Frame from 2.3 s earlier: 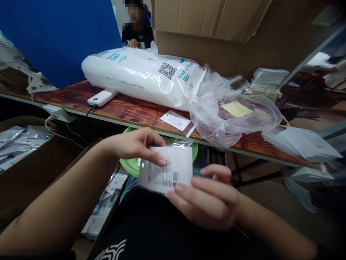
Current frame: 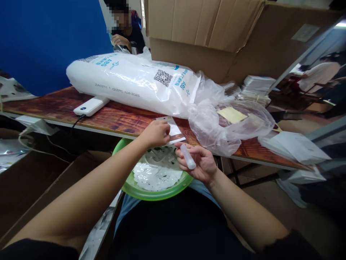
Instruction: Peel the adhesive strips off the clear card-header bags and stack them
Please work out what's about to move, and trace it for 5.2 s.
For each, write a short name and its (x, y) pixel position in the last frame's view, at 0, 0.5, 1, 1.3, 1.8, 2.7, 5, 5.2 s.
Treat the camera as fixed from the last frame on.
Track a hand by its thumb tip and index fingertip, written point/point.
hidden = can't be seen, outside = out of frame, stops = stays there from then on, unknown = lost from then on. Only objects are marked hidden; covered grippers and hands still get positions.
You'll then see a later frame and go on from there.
clear bag with printed header card: (171, 129) (170, 127) (162, 126) (163, 126) (166, 128) (164, 125) (166, 124) (167, 124)
small translucent plastic tube: (188, 157) (195, 138) (180, 138) (176, 133) (175, 137) hidden hidden hidden
white adhesive backing strip: (177, 141) (178, 140) (174, 139) (171, 138) (167, 145) hidden (176, 139) (177, 138)
left hand: (171, 135)/(169, 135) (172, 143)/(170, 141) (163, 143)/(166, 139) (164, 143)/(167, 137) (161, 141)/(166, 133) (160, 133)/(158, 119) (174, 142)/(177, 137) (175, 142)/(177, 137)
right hand: (188, 150)/(176, 147) (201, 137)/(197, 134) (184, 142)/(185, 137) (180, 135)/(180, 131) (181, 140)/(181, 136) (173, 130)/(170, 128) (221, 102)/(224, 100) (235, 98)/(230, 100)

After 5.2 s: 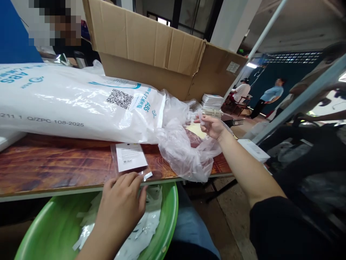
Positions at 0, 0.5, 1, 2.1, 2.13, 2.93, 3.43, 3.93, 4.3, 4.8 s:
small translucent plastic tube: (199, 121) (146, 166) hidden (122, 188) (123, 188) hidden hidden hidden hidden hidden
white adhesive backing strip: (147, 176) (124, 185) hidden hidden hidden (120, 188) stops
left hand: (144, 185)/(146, 176) (148, 200)/(144, 177) (149, 207)/(143, 181) (148, 215)/(143, 193) (149, 215)/(142, 191) (145, 212)/(140, 185) unknown
right hand: (200, 119)/(196, 120) (146, 174)/(143, 163) (137, 176)/(135, 175) (128, 192)/(127, 184) (131, 190)/(128, 183) (122, 182)/(128, 178) (123, 184)/(124, 174) (124, 178)/(122, 159) (124, 179)/(118, 157) (120, 178)/(110, 164)

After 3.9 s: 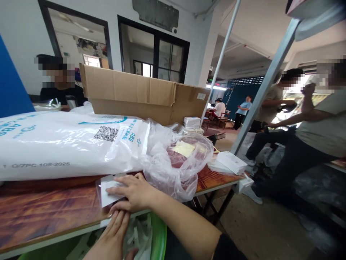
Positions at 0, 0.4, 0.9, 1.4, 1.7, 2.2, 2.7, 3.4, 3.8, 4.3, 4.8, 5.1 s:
clear bag with printed header card: (112, 191) (111, 192) (110, 192) (106, 214) outside outside outside outside outside outside (106, 212) (102, 225)
white adhesive backing strip: (105, 222) (105, 223) (104, 223) (140, 192) (173, 234) outside outside outside outside (186, 242) (105, 204) (90, 249)
left hand: (130, 245)/(125, 214) (129, 249)/(126, 213) (129, 250)/(124, 213) outside/(31, 233) outside/(124, 256) outside outside outside outside outside unknown
right hand: (108, 211)/(107, 191) (108, 212)/(103, 190) (104, 212)/(95, 199) (119, 199)/(104, 202) (153, 238)/(151, 234) outside/(177, 254) outside outside outside outside/(175, 256) (133, 204)/(130, 199) (123, 217)/(118, 213)

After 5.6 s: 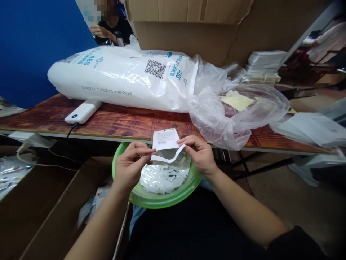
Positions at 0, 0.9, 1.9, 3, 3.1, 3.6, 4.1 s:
clear bag with printed header card: (166, 142) (178, 145) (174, 141) (168, 137) (164, 138) (158, 142) (120, 136)
white adhesive backing strip: (168, 160) (179, 159) (180, 159) (166, 169) (166, 169) (178, 170) (192, 170)
left hand: (152, 155)/(154, 151) (172, 163)/(163, 170) (172, 165)/(173, 163) (167, 168)/(170, 165) (167, 169)/(170, 166) (165, 170)/(169, 170) (134, 150)/(131, 149)
right hand: (183, 146)/(182, 146) (192, 153)/(196, 156) (192, 151)/(199, 156) (170, 167)/(170, 167) (169, 167)/(171, 167) (166, 165)/(169, 167) (183, 167)/(172, 168)

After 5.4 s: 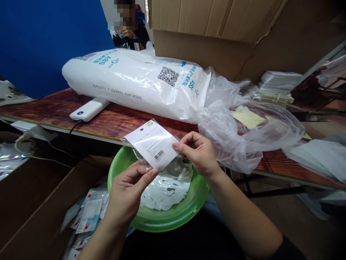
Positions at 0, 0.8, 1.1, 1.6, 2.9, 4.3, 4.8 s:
clear bag with printed header card: (153, 144) (154, 152) (168, 164) (182, 171) (158, 204) hidden hidden
left hand: (156, 173)/(154, 175) (162, 187)/(166, 177) (150, 165)/(158, 154) (162, 153)/(165, 149) (154, 203)/(153, 168) unknown
right hand: (173, 145)/(182, 147) (176, 173)/(163, 159) (180, 165)/(174, 151) (179, 166)/(178, 153) (186, 218)/(186, 165) unknown

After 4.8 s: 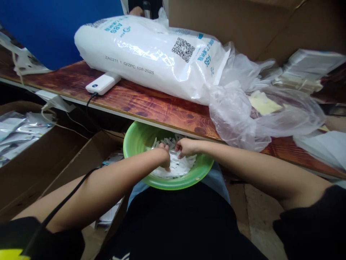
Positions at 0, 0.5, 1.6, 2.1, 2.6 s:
right hand: (177, 159)/(177, 154) (193, 153)/(194, 144) (201, 156)/(192, 155) unknown

